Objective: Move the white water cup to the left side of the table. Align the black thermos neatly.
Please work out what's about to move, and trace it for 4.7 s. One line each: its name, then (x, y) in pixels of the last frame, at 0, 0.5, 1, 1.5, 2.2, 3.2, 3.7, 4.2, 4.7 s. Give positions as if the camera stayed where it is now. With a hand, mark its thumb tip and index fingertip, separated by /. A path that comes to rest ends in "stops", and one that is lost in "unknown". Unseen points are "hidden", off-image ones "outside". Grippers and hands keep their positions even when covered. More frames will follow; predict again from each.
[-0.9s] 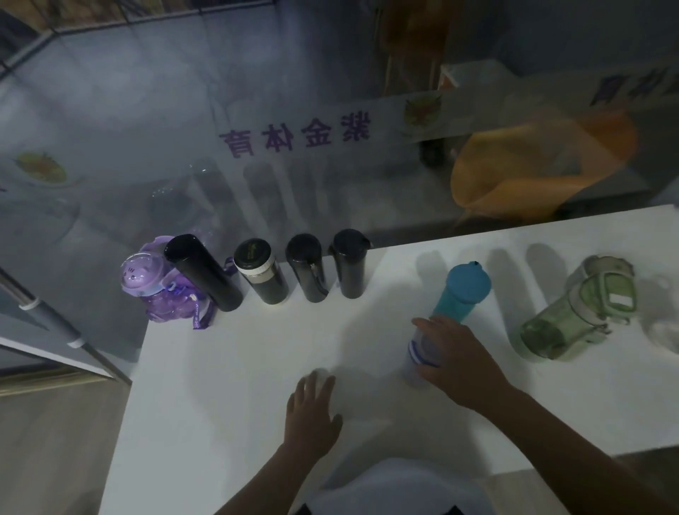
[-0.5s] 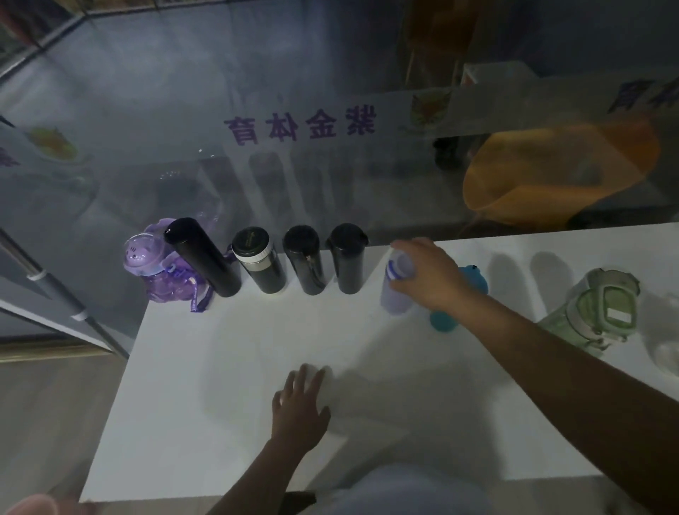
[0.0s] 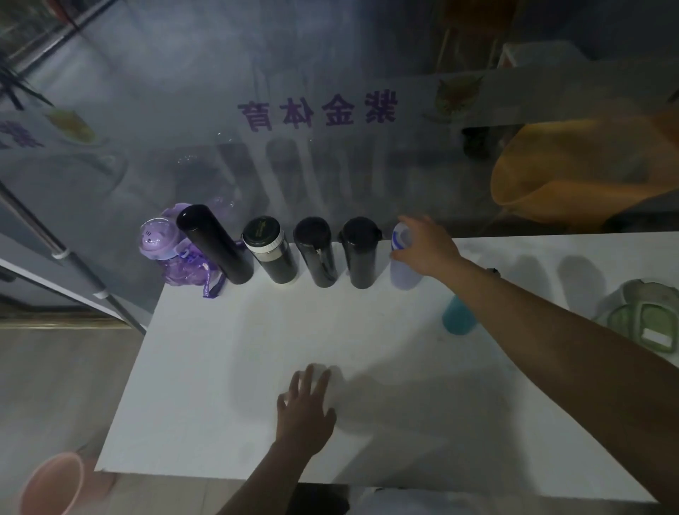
teal water bottle: (463, 312) (463, 312) (463, 312) (496, 296) (488, 251) (481, 257) (468, 257) stops
green flip-lid water bottle: (642, 324) (642, 324) (642, 324) outside outside outside (625, 271) (572, 241) (573, 245)
left hand: (333, 405)/(326, 366) (333, 407)/(326, 365) (442, 361)/(432, 308) (506, 315)/(483, 258) (505, 257)/(486, 219) (516, 276)/(500, 223) (468, 414)/(435, 365) (459, 427)/(437, 379) (462, 428)/(439, 378)
right hand: (387, 253)/(401, 218) (429, 249)/(443, 217) (586, 391)/(622, 358) (609, 337)/(632, 284) (627, 354)/(645, 293) (624, 357)/(649, 292) (586, 267)/(598, 212) (547, 236)/(561, 186) (556, 241)/(570, 186)

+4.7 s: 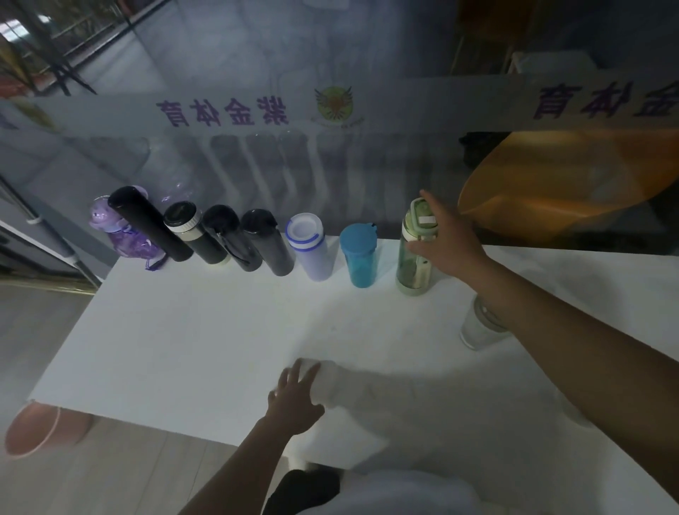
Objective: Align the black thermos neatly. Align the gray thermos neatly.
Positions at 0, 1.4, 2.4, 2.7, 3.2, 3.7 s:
clear cup with gray lid: (484, 324) (506, 320) (509, 271) (505, 273) (500, 276) (498, 276)
left hand: (322, 406)/(317, 361) (530, 360)/(506, 286) (522, 285)/(526, 243) (513, 285)/(522, 244) (503, 288)/(518, 247) (504, 289)/(515, 241)
right hand: (404, 242)/(424, 192) (608, 419)/(649, 363) (642, 437)/outside (626, 424)/(668, 371) (624, 416)/(658, 363) (614, 407)/(641, 363)

